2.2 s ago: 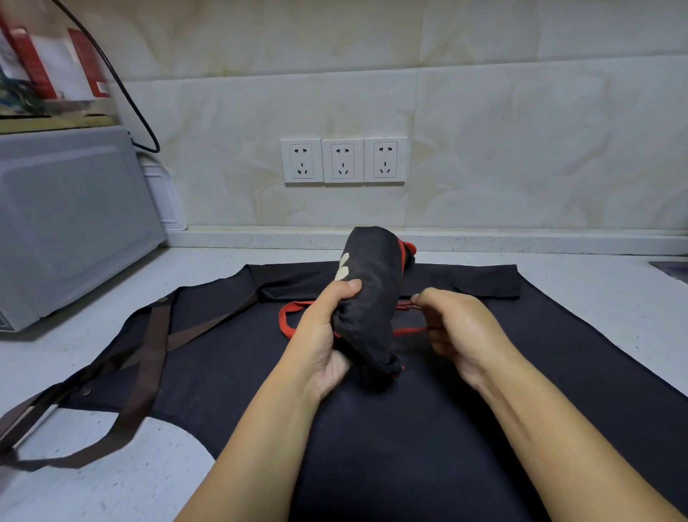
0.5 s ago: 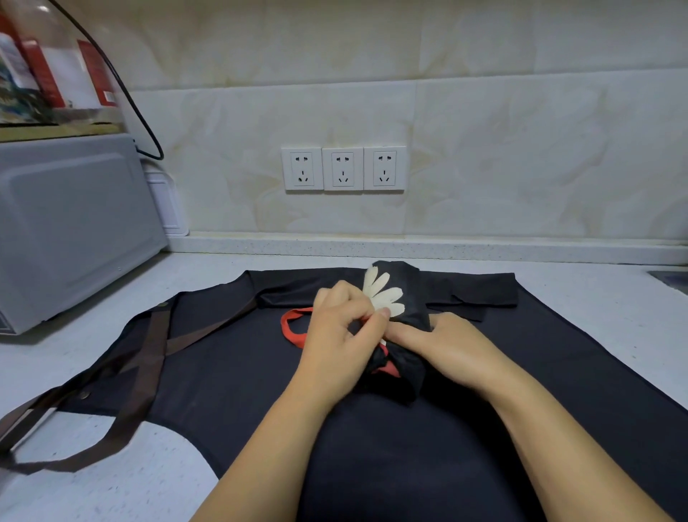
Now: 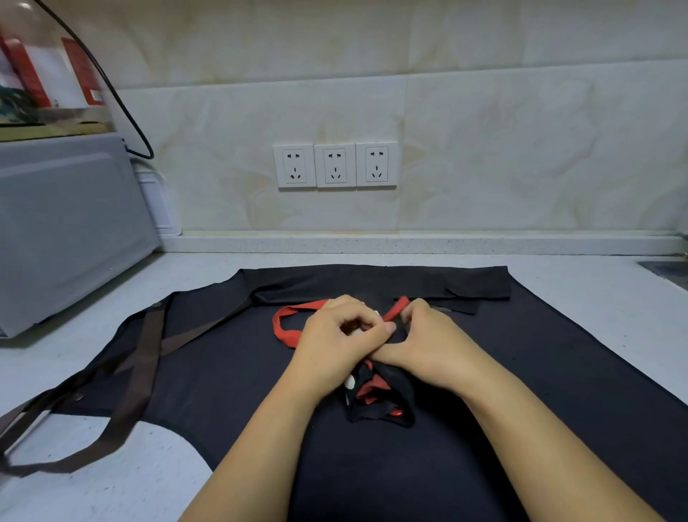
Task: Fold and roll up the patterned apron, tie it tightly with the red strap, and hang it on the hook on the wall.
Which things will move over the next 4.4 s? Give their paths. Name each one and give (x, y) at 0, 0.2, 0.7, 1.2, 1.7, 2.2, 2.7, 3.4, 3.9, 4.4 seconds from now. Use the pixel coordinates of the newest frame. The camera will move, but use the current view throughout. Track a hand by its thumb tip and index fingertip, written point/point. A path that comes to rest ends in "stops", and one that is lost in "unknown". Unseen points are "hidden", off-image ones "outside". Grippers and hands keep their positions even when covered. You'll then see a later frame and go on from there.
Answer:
black daisy-patterned apron with red straps: (378, 364) (387, 357) (370, 351) (372, 353) (371, 356) (378, 366) (370, 366) (375, 361) (377, 354) (377, 363)
left hand: (389, 327)/(385, 336) (376, 323)/(383, 307) (366, 313)/(375, 309) (370, 307)/(379, 305) (367, 302)/(377, 305) (360, 311)/(368, 316) (374, 331)/(367, 317) (372, 318)/(370, 320) (378, 319)/(374, 321) (377, 321)/(375, 325)
right hand: (359, 348)/(392, 331) (363, 346)/(390, 313) (383, 317)/(376, 316) (381, 304)/(380, 304) (379, 303)/(376, 301) (365, 329)/(365, 327) (383, 316)/(373, 315) (381, 313)/(369, 313) (394, 310)/(398, 319) (371, 310)/(407, 333)

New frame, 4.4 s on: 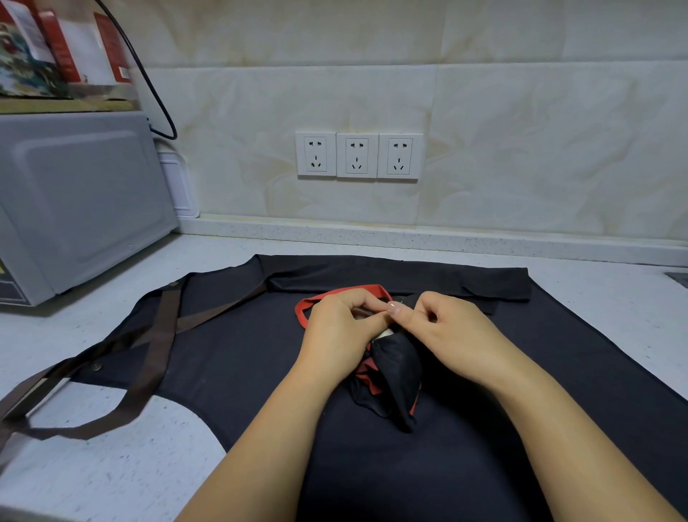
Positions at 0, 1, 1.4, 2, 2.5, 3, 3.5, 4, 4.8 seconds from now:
black daisy-patterned apron with red straps: (392, 355) (398, 345) (393, 337) (397, 337) (409, 319) (432, 293) (480, 356) (414, 372) (289, 155)
left hand: (394, 313)/(393, 317) (396, 304)/(377, 333) (393, 293)/(367, 315) (386, 296)/(373, 325) (365, 324)/(369, 271) (313, 242)/(324, 236) (372, 167)/(426, 113) (333, 54)/(332, 79) outside
right hand: (390, 302)/(425, 328) (405, 293)/(428, 331) (406, 291)/(431, 321) (409, 303)/(419, 325) (426, 324)/(404, 271) (431, 306)/(450, 243) (432, 150)/(414, 169) (521, 64)/(514, 70) outside

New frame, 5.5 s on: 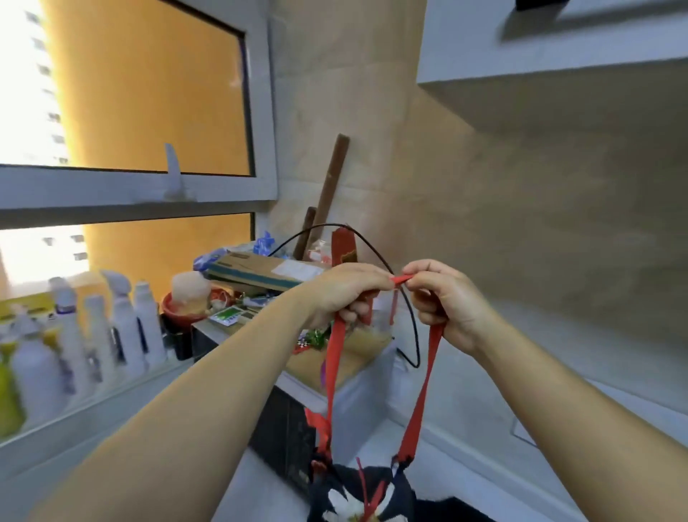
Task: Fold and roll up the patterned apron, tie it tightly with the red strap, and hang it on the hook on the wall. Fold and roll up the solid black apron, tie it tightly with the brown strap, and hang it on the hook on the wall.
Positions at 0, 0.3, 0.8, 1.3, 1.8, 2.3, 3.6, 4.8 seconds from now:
black daisy-patterned apron with red straps: (363, 499) (287, 443) outside outside outside outside outside hidden
left hand: (383, 288)/(385, 288) (265, 286)/(260, 278) outside outside outside unknown
right hand: (405, 289)/(401, 278) (293, 275)/(286, 265) (20, 233)/(0, 221) outside outside outside outside (320, 364)/(337, 330)

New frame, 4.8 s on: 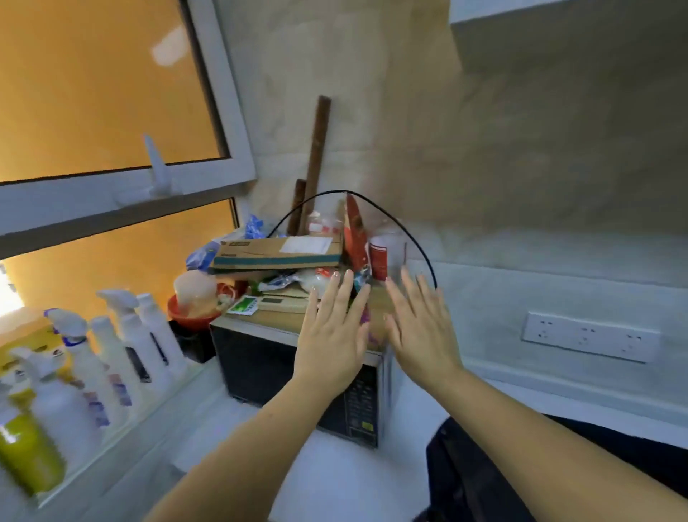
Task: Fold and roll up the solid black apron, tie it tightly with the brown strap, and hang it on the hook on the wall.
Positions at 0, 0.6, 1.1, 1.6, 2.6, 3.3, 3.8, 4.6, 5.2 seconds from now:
solid black apron with brown straps: (537, 474) (537, 474) (537, 474) (537, 474) (537, 474) (537, 474) outside outside outside
left hand: (369, 325)/(365, 289) (586, 383)/(580, 350) (665, 473)/(655, 435) outside outside/(677, 504) outside outside/(677, 518) (647, 494)/(636, 458) outside/(671, 473)
right hand: (396, 316)/(398, 283) (631, 384)/(635, 357) outside outside outside outside outside outside outside

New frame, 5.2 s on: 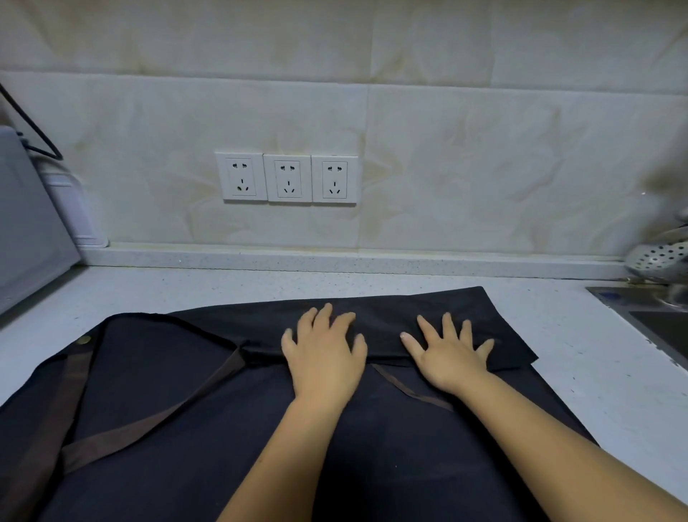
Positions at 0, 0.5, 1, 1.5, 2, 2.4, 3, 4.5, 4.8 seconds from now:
solid black apron with brown straps: (360, 430) (362, 434) (360, 436) (325, 428) (323, 436) (326, 434) (319, 443) (302, 430) (331, 427)
left hand: (356, 334)/(349, 312) (360, 341)/(349, 323) (343, 323)/(346, 323) (255, 369)/(251, 329) (254, 344)/(271, 332) (265, 394)/(261, 378) (208, 355)/(217, 357) (271, 309)/(263, 284) (330, 338)/(320, 319)
right hand: (409, 329)/(422, 312) (459, 320)/(468, 312) (416, 341)/(411, 343) (403, 348)/(395, 347) (425, 342)/(424, 350) (401, 374)/(390, 360) (368, 373)/(362, 357) (316, 366)/(321, 341) (360, 341)/(366, 320)

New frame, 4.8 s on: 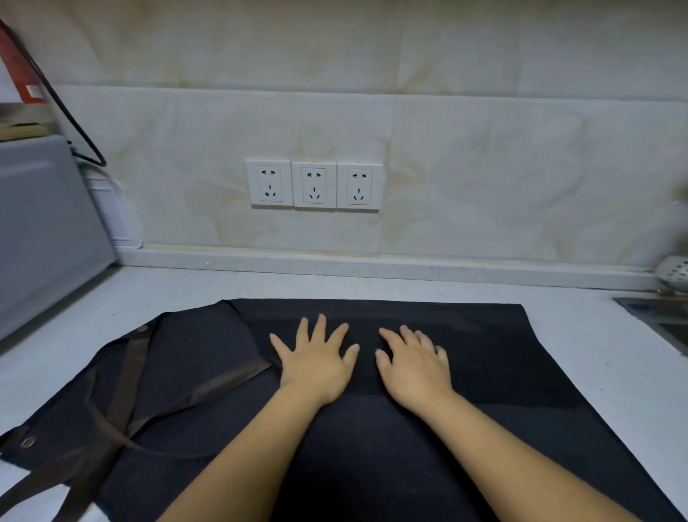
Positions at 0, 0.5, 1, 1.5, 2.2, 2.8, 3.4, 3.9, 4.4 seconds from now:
solid black apron with brown straps: (349, 430) (360, 426) (362, 418) (365, 422) (363, 420) (371, 417) (368, 414) (323, 406) (333, 441)
left hand: (353, 341)/(343, 322) (354, 339)/(345, 323) (353, 336)/(347, 317) (396, 362)/(377, 325) (400, 367)/(380, 327) (387, 357)/(377, 325) (381, 351)/(373, 324) (305, 320)/(290, 287) (349, 366)/(348, 327)
right hand: (382, 344)/(388, 325) (520, 325)/(520, 306) (514, 311)/(506, 299) (428, 313)/(438, 293) (524, 308)/(508, 293) (424, 310)/(436, 293) (449, 305)/(472, 292) (306, 334)/(310, 298) (362, 365)/(367, 334)

